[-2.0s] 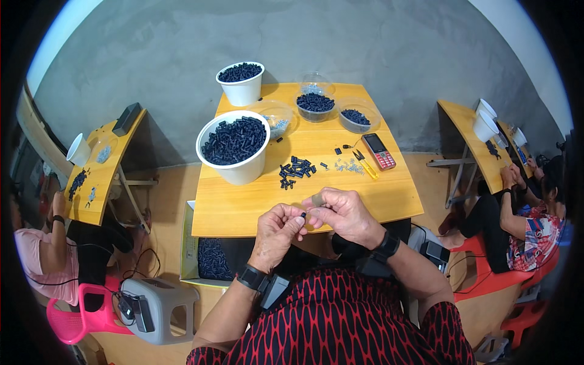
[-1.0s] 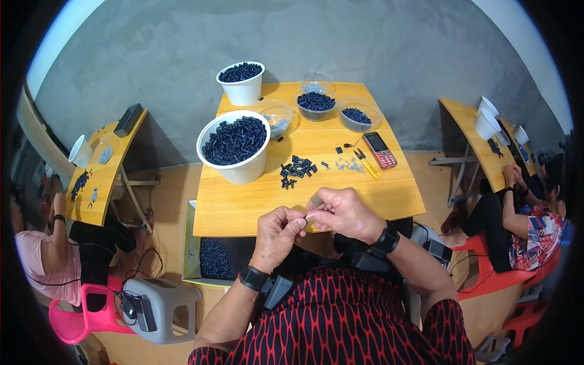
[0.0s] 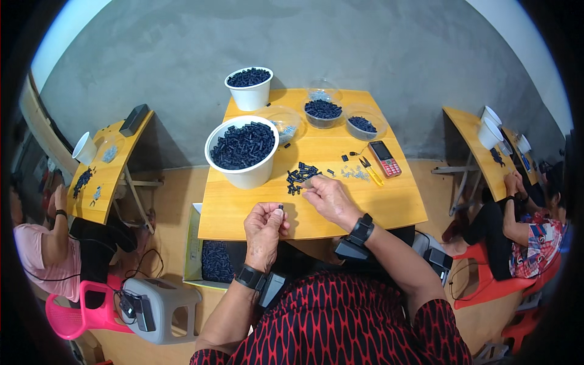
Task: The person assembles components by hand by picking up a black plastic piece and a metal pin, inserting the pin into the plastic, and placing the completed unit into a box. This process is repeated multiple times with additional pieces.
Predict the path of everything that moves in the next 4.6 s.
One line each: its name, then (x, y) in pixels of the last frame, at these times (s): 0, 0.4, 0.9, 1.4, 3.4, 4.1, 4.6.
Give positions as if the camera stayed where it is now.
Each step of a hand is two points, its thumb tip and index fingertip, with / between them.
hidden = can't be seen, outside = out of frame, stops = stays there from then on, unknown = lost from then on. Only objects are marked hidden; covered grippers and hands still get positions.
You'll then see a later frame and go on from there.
small black plastic housing: (280, 207) (275, 204) (276, 206) (295, 212) (309, 223) (306, 224) hidden
narrow black plastic insert: hidden hidden hidden (312, 203) (311, 221) hidden hidden
left hand: (280, 210)/(281, 208) (274, 206)/(274, 205) (276, 207)/(276, 206) (293, 213)/(295, 211) (308, 223)/(308, 223) (303, 223)/(306, 227) (300, 222)/(300, 226)
right hand: (307, 190)/(308, 186) (303, 193)/(307, 191) (310, 189)/(311, 188) (315, 201)/(313, 198) (316, 222)/(314, 220) (308, 231)/(316, 224) (306, 231)/(311, 228)

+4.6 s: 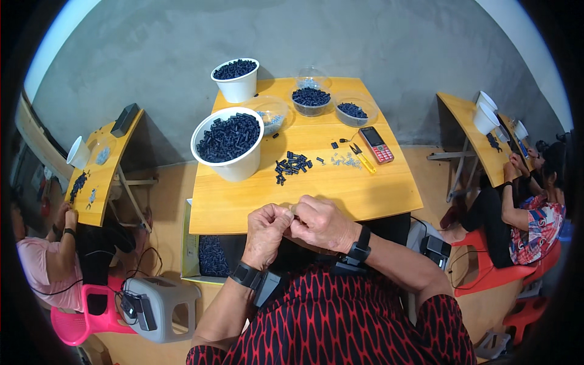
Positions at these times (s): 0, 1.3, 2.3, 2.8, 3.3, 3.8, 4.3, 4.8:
small black plastic housing: (320, 161) (320, 161) (311, 164) (299, 205) (292, 208) (299, 210) (305, 214) (308, 217)
left hand: (290, 213)/(291, 217) (186, 231)/(189, 237) (243, 197)/(240, 191) (299, 211)/(298, 202) (288, 208)/(284, 209) (293, 212)/(293, 208) (303, 218)/(300, 215) (307, 220)/(303, 217)
right hand: (297, 223)/(302, 219) (330, 175)/(333, 176) (324, 165)/(321, 164) (305, 206)/(303, 201) (312, 205)/(310, 201) (311, 209)/(312, 206) (321, 215)/(316, 211) (320, 218)/(319, 214)

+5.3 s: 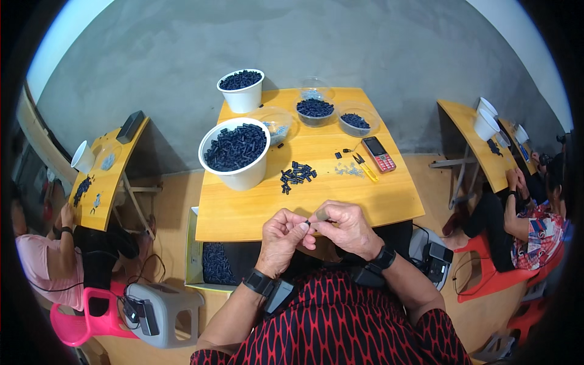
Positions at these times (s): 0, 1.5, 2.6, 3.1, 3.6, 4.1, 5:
small black plastic housing: (308, 223) (298, 215) (305, 217) (305, 217) (306, 218) hidden hidden
narrow black plastic insert: hidden (314, 203) (308, 214) (307, 215) (308, 216) hidden hidden
right hand: (317, 224)/(318, 223) (317, 205)/(316, 201) (313, 212)/(313, 210) (311, 211)/(314, 211) (312, 212)/(314, 213) (311, 220)/(315, 224) (307, 236)/(319, 228)

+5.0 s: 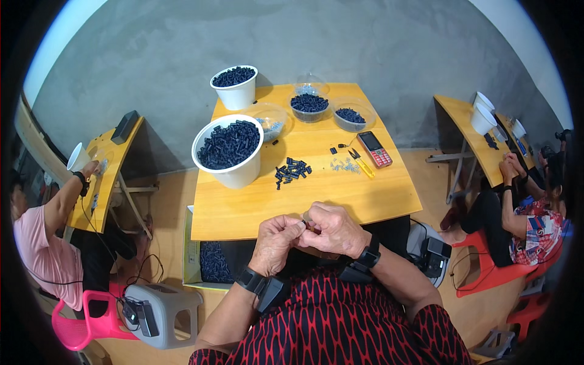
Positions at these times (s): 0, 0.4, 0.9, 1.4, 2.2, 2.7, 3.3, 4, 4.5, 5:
small black plastic housing: (333, 151) (333, 151) (333, 151) (324, 155) (310, 162) (326, 169) (320, 208) hidden hidden (294, 213)
left hand: (301, 224)/(304, 227) (299, 223)/(300, 226) (164, 205)/(162, 211) (193, 245)/(199, 249) (199, 246)/(200, 249) (166, 224)/(159, 225) (309, 217)/(306, 206) (292, 214)/(292, 213) stops
right hand: (303, 233)/(315, 225) (305, 232)/(311, 227) (345, 160)/(344, 156) (331, 149)/(333, 149) (317, 163)/(316, 162) (331, 169)/(331, 167) (325, 211)/(323, 199) (354, 172)/(353, 167) (350, 175)/(346, 173) (339, 178)/(339, 175)

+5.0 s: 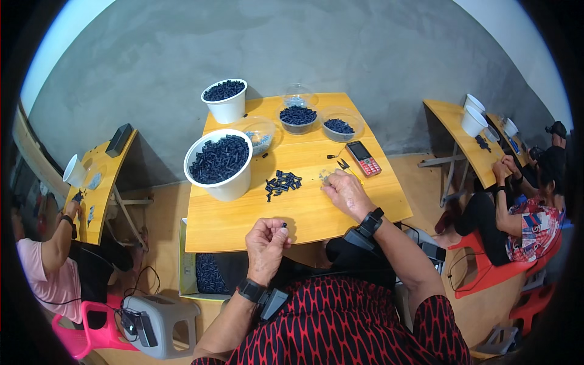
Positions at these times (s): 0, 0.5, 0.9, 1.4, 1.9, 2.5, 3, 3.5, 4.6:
small black plastic housing: (284, 224) (284, 224) (285, 225) (287, 225) (286, 223) (255, 215) (253, 214) (287, 223) (288, 225)
left hand: (284, 228)/(283, 226) (285, 227)/(282, 225) (285, 228)/(284, 225) (288, 228)/(287, 226) (286, 227)/(285, 224) (260, 219)/(257, 216) (255, 217)/(251, 214) (286, 226)/(284, 222) (290, 228)/(289, 226)
right hand: (328, 189)/(328, 185) (324, 187)/(323, 187) (303, 222)/(303, 216) (305, 227)/(302, 221) (293, 225)/(295, 225) (285, 198)/(282, 196) (278, 203)/(278, 199) (300, 210)/(295, 206) (294, 219)/(295, 219)

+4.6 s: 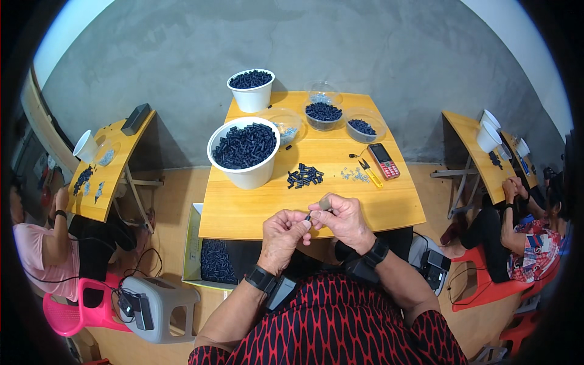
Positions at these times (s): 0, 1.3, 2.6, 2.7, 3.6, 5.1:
left hand: (309, 221)/(309, 219) (304, 223)/(310, 224) (177, 219)/(183, 223) (187, 223)/(195, 229) (178, 225)/(179, 228) (307, 202)/(313, 192)
right hand: (314, 213)/(315, 213) (310, 232)/(315, 222) (360, 179)/(360, 178) (357, 180)/(358, 179) (354, 201)/(355, 198) (351, 206)/(349, 202)

